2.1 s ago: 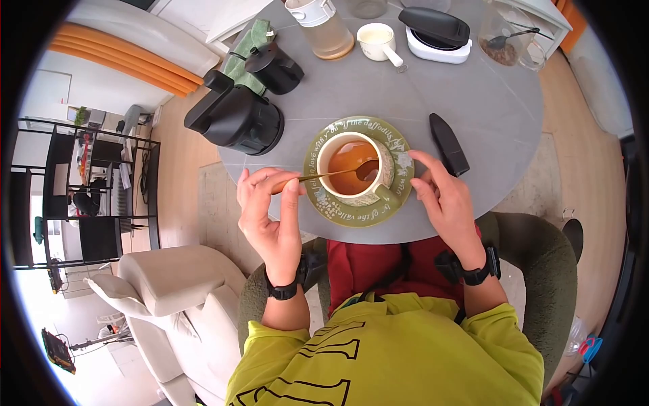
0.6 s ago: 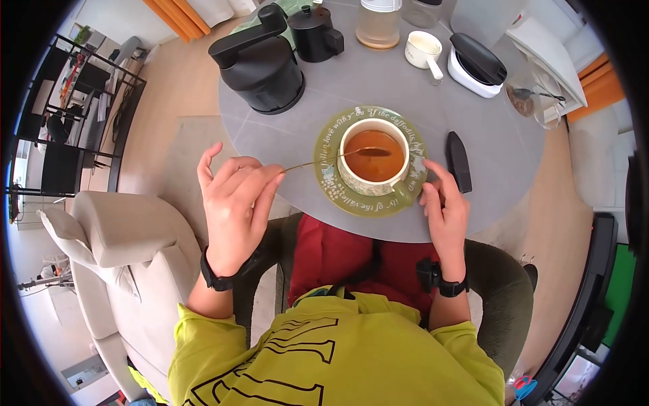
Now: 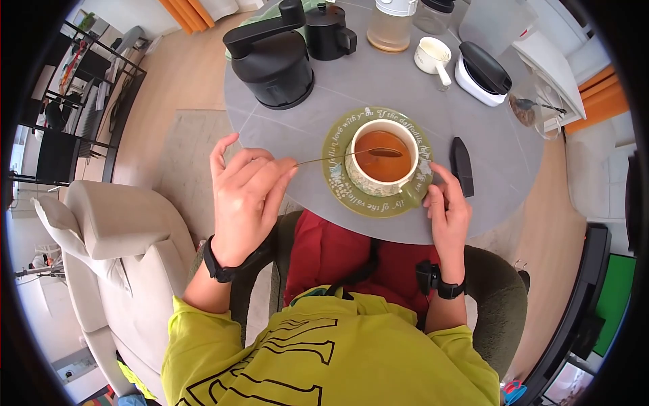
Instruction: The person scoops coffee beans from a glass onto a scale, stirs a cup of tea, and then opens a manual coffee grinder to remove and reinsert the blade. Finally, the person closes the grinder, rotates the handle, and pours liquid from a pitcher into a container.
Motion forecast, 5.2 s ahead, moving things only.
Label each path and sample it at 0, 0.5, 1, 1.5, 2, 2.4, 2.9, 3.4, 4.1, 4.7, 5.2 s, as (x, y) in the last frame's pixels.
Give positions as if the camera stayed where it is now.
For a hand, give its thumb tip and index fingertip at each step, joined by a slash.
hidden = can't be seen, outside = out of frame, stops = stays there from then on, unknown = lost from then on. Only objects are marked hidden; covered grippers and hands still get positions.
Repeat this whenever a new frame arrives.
gold teaspoon: (339, 156) (343, 159) (335, 128) (338, 136) stops
floral teacup with green handle: (381, 156) (381, 156) (381, 156) (381, 156) (381, 156) (383, 157) (383, 159) (409, 157) (437, 180) (442, 169) (441, 167)
left hand: (289, 170)/(290, 166) (295, 172)/(295, 168) (301, 152)/(309, 157) (310, 158)/(305, 148) (297, 213)/(302, 196) (296, 211)/(307, 208) (292, 200)/(300, 199) (286, 197)/(295, 197) (285, 194)/(293, 190) (283, 194)/(288, 202) (281, 189)/(281, 212)
right hand: (431, 187)/(432, 167) (431, 186)/(433, 167) (431, 188)/(433, 167) (433, 187)/(434, 168) (422, 192)/(411, 189) (409, 192)/(400, 208) (422, 181)/(413, 208) (469, 190)/(452, 218) (511, 277)/(498, 228) (532, 281)/(499, 226) (531, 276)/(501, 221)

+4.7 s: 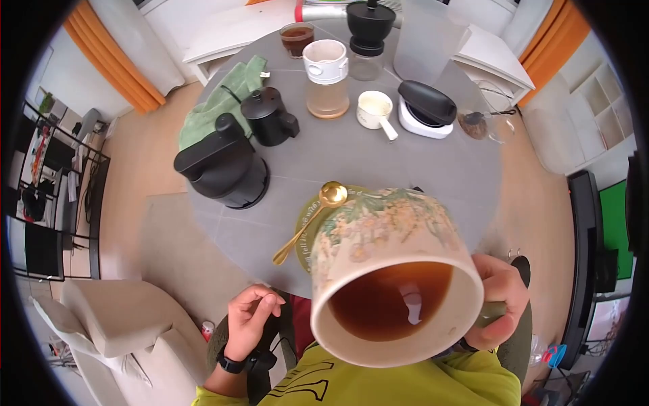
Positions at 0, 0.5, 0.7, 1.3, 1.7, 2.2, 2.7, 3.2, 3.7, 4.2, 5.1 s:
floral teacup with green handle: (394, 281) (393, 279) (395, 278) (394, 277) (396, 279) (388, 275) (394, 275) (389, 270) (403, 241) (358, 233) (346, 237)
right hand: (481, 348)/(455, 300) (481, 343)/(457, 295) (485, 349)/(457, 294) (479, 326)/(460, 291) (495, 332)/(458, 290) (496, 323)/(453, 287) (503, 321)/(459, 288) (496, 322)/(455, 284) (509, 259)/(462, 262) (420, 240)/(408, 264) (397, 243)/(391, 266)

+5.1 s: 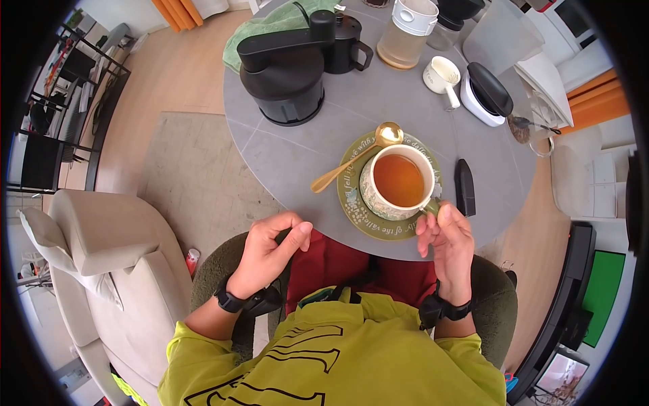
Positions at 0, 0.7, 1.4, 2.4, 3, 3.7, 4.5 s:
gold teaspoon: (356, 157) (356, 157) (348, 138) (390, 175) (390, 172) (393, 181) (395, 180)
right hand: (449, 202)/(434, 225) (433, 214)/(424, 216) (426, 221)/(434, 206) stops

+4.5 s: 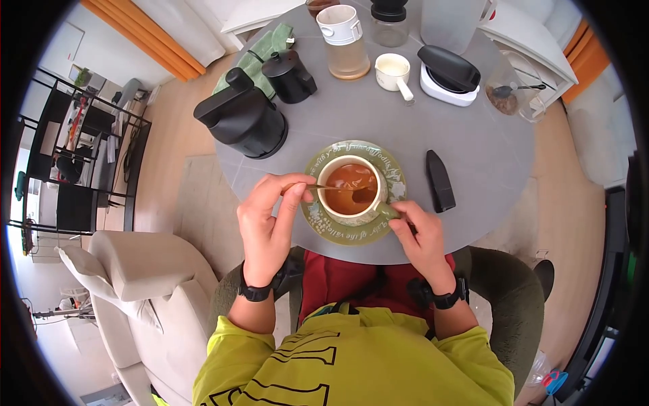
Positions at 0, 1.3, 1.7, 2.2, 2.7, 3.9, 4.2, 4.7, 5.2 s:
gold teaspoon: (330, 188) (309, 194) (329, 178) (316, 199) (314, 172) (312, 199) (327, 190) (310, 203) (313, 177)
left hand: (300, 186)/(307, 179) (276, 188)/(284, 185) (299, 179)/(307, 171) (285, 195)/(292, 190) (289, 180)/(295, 172) (277, 194)/(282, 190) (300, 189)/(304, 183) (283, 202)/(286, 197) (289, 189)/(294, 181)

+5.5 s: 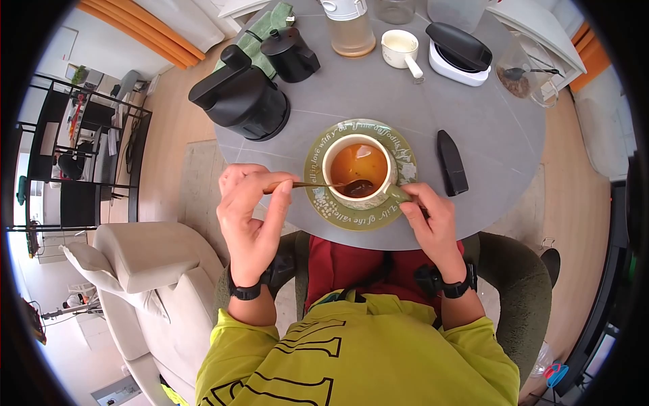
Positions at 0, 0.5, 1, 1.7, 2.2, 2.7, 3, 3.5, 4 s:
gold teaspoon: (318, 185) (323, 157) (332, 178) (319, 186) (312, 164) (333, 170) (310, 163) (334, 173) (311, 182)
left hand: (285, 183)/(288, 178) (294, 167)/(298, 160) (296, 180)/(303, 175) (286, 184)/(291, 179) (282, 174)/(286, 168) (300, 174)/(306, 169) (282, 173)/(285, 168) (302, 178)/(307, 173) (279, 181)/(284, 178)

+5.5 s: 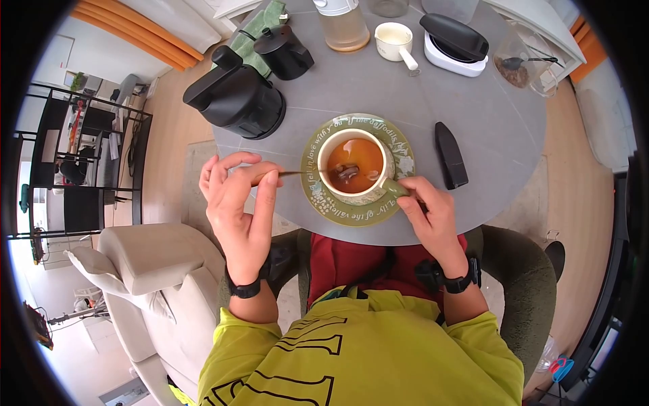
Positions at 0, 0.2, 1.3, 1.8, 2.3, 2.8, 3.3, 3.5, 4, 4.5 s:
gold teaspoon: (303, 173) (315, 180) (316, 151) (328, 172) (305, 169) (304, 180) (292, 182) (292, 181) (297, 179) (267, 148)
left hand: (273, 173)/(276, 171) (282, 176)/(286, 173) (283, 163)/(289, 159) (296, 175)/(300, 171) (269, 188)/(274, 178) (265, 204)/(266, 197) (254, 199)/(256, 194) (255, 199)/(257, 194) (256, 198)/(258, 193) (230, 182)/(239, 177)

